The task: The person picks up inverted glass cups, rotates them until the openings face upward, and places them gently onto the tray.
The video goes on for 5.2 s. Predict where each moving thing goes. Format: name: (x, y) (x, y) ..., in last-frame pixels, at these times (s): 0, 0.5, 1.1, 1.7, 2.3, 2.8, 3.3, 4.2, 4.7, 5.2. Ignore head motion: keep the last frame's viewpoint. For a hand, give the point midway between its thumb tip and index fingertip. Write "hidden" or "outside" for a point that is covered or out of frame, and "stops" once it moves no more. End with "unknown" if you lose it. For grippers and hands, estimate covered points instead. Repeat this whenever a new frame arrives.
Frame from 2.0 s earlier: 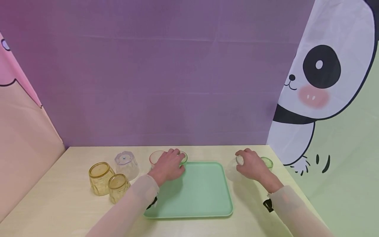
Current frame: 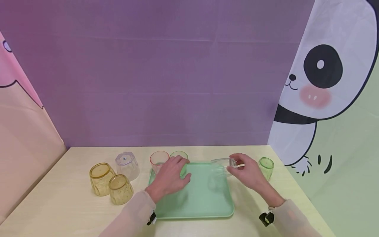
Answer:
clear glass cup: (223, 167) (219, 168) (214, 170) (210, 172) (207, 173) (206, 174) (206, 175) (205, 175) (204, 173) (203, 171)
left hand: (184, 167) (187, 168) (188, 169) (190, 171) (192, 172) (193, 172) (194, 172) (195, 171) (197, 170) (198, 169)
right hand: (223, 161) (220, 162) (217, 164) (213, 166) (209, 167) (208, 167) (207, 168) (212, 169) (220, 167) (230, 163)

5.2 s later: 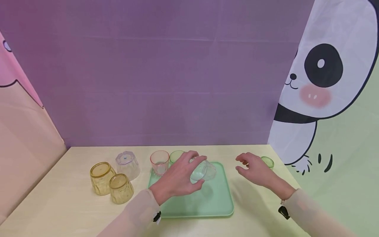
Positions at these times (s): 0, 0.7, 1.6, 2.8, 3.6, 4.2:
clear glass cup: (204, 170) (203, 168) (204, 165) (206, 161) (204, 157) (200, 157)
left hand: (199, 168) (200, 166) (202, 164) (204, 160) (202, 156) (199, 156)
right hand: (230, 163) (243, 158) (251, 155) (254, 160) stops

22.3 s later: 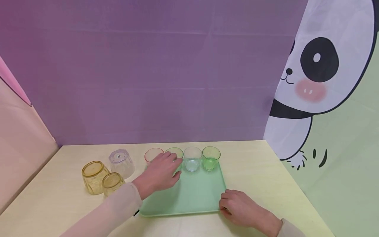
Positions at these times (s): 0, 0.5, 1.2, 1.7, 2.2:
left hand: (174, 167) (161, 167) (141, 166) (130, 169) (120, 174)

